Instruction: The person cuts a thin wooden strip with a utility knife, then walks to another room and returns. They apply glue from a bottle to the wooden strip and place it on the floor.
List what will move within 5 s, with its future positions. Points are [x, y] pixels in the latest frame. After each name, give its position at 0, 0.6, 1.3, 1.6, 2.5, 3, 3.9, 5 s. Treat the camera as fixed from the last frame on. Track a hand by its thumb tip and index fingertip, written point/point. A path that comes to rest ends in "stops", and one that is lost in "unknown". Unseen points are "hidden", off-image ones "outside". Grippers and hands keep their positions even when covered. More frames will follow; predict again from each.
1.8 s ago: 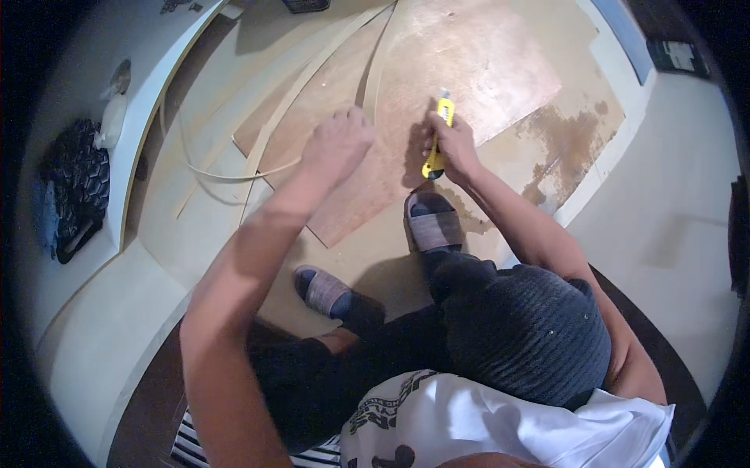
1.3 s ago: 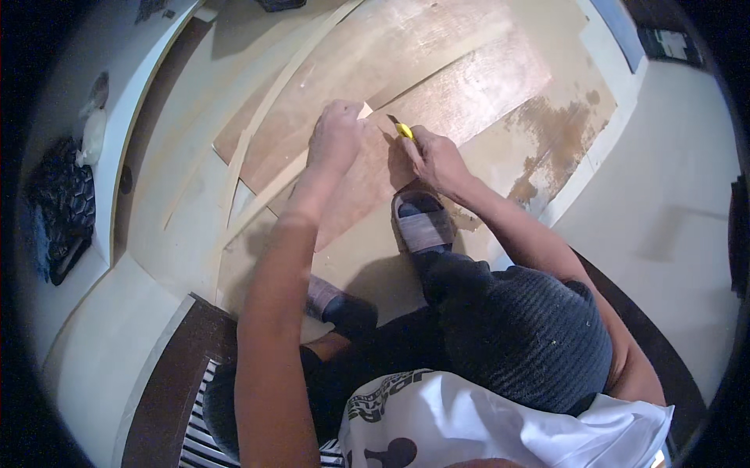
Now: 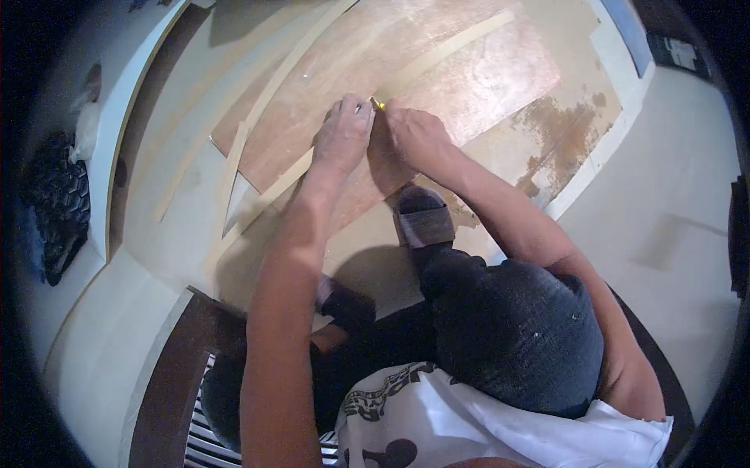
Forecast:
yellow utility knife: [381, 106] [391, 114] [419, 147] [441, 228] stops
long thin wooden strip: [340, 131] [345, 130] [346, 127] [346, 129] [316, 217] [356, 215] [347, 208] [348, 215]
left hand: [372, 114]/[366, 111] [371, 120]/[368, 107] [360, 118]/[361, 108] [344, 133]/[349, 121] [332, 163]/[329, 134] [352, 217]/[365, 208] [352, 205]/[361, 204] [349, 220]/[350, 236]
right hand: [397, 124]/[398, 118] [403, 133]/[405, 127] [413, 145]/[418, 139] [414, 117]/[412, 95] [357, 164]/[345, 138] [397, 212]/[393, 195] [358, 200]/[364, 195] [368, 206]/[379, 199]

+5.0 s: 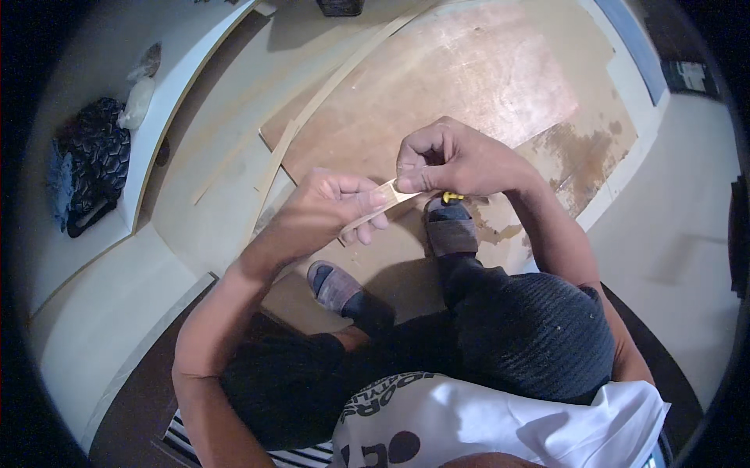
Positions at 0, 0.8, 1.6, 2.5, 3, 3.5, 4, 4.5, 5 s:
yellow utility knife: [452, 197] [465, 170] [428, 128] [421, 123] [432, 137] [456, 138] stops
long thin wooden strip: [387, 195] [399, 134] [399, 134] [333, 200] [343, 207] [358, 163] [343, 212] [367, 212] [360, 215]
thin wooden strip scrap: [265, 187] [265, 187] [265, 187] [265, 187] [265, 187] [265, 187] [265, 187] [265, 187] [217, 183]
left hand: [388, 197]/[385, 217] [397, 132]/[396, 144] [402, 130]/[388, 148] [404, 129]/[383, 141] [404, 127]/[389, 140] [401, 142]/[395, 148] [252, 231]/[249, 230] [250, 225]/[238, 213] [215, 208]/[214, 212]
right hand: [405, 189]/[414, 186] [469, 148]/[487, 133] [438, 138]/[439, 137] [434, 139]/[435, 137] [445, 154]/[445, 149] [445, 115]/[451, 106] [454, 139]/[453, 145] [457, 136]/[459, 142] [451, 147]/[451, 146]

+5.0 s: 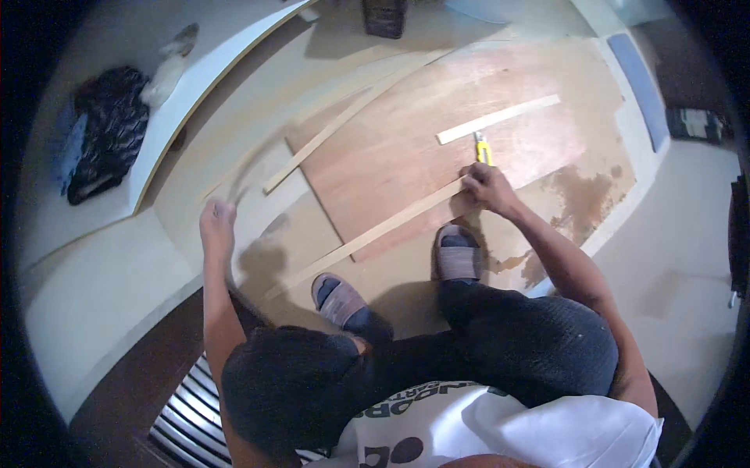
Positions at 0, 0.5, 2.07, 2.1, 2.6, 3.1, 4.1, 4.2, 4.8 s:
long thin wooden strip: [373, 234] [370, 237] [392, 199] [392, 199] [384, 204] [384, 204] [370, 190] [353, 180] [349, 216]
long thin wooden strip: [349, 113] [349, 113] [392, 178] [392, 178] [376, 190] [375, 182] [364, 175] [345, 165] [351, 193]
thin wooden strip scrap: [238, 181] [296, 110] hidden hidden hidden hidden hidden hidden hidden
left hand: [228, 207]/[226, 211] [247, 143]/[237, 136] [281, 269]/[281, 271] [280, 269]/[281, 271] [276, 270]/[286, 270] [273, 267]/[283, 261] [309, 216]/[288, 190] [340, 206]/[325, 167] [348, 217]/[359, 221]
right hand: [466, 179]/[466, 178] [464, 175]/[465, 178] [493, 121]/[500, 113] [493, 118]/[500, 109] [495, 117]/[499, 114] [494, 121]/[498, 120] [460, 85]/[455, 80] [424, 85]/[420, 82] [398, 110]/[391, 103]

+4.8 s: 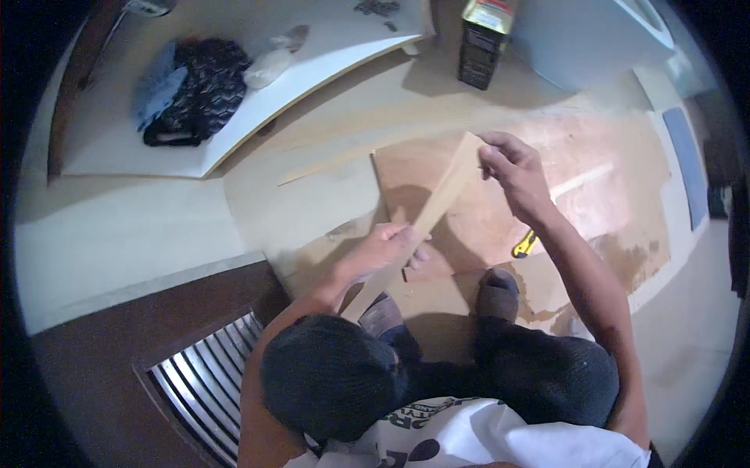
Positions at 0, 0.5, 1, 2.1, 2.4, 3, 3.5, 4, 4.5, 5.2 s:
long thin wooden strip: [420, 232] [413, 229] [433, 208] outside outside outside outside outside [384, 52] [400, 42]
long thin wooden strip: [422, 215] [417, 210] [396, 215] [396, 280] [399, 282] [399, 281] [398, 278] [397, 285] [397, 282] [284, 224]
left hand: [418, 234]/[425, 240] [409, 224]/[416, 229] [404, 229]/[406, 224] [395, 287]/[392, 292] [396, 283]/[392, 285] [396, 292]/[392, 289] [397, 286]/[393, 280] [398, 290]/[394, 285] [399, 287]/[395, 285] [285, 261]/[292, 266]
right hand: [482, 151]/[476, 144] [487, 141]/[482, 136] [513, 122]/[508, 115] unknown

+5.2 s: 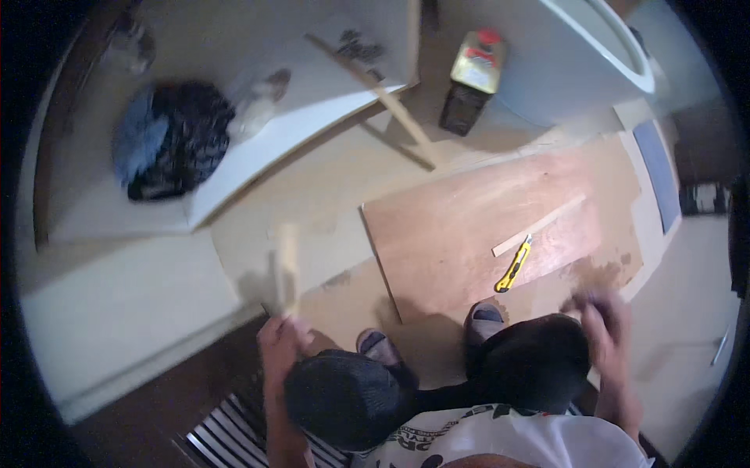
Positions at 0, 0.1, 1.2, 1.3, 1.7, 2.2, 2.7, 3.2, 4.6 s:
long thin wooden strip: [287, 287] [253, 300] [372, 424] [401, 444] hidden hidden hidden hidden hidden
left hand: [293, 321]/[300, 324] [277, 330]/[285, 334] [374, 430]/[360, 425] [421, 455]/[399, 445] unknown
right hand: [578, 314]/[574, 302] [551, 356]/[553, 341] [547, 415]/[546, 411] [537, 439]/[535, 432] unknown

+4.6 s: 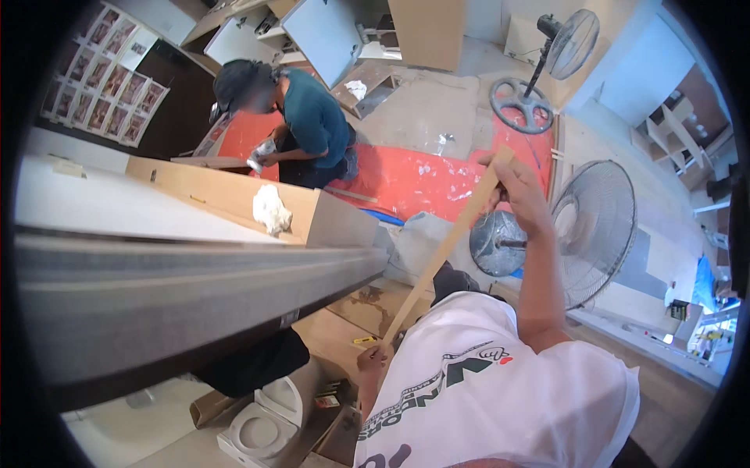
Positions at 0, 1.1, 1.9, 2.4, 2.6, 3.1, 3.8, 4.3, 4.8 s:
long thin wooden strip: [443, 254] [448, 153] [465, 73] [445, 51] [425, 37] [381, 21] [357, 5] [377, 22] [388, 38]
left hand: [382, 350]/[382, 348] [407, 209]/[400, 196] [457, 76]/[461, 83] [447, 54]/[449, 60] [422, 34]/[425, 40] [380, 18]/[383, 24] [385, 38]/[393, 42] [445, 53]/[448, 56] [464, 53]/[460, 54]
right hand: [500, 160]/[484, 166] [463, 122]/[460, 133] [477, 50]/[475, 56] [460, 22]/[458, 25] [430, 29]/[430, 31] [384, 18]/[387, 22] outside outside/[319, 4] [298, 32]/[304, 41]

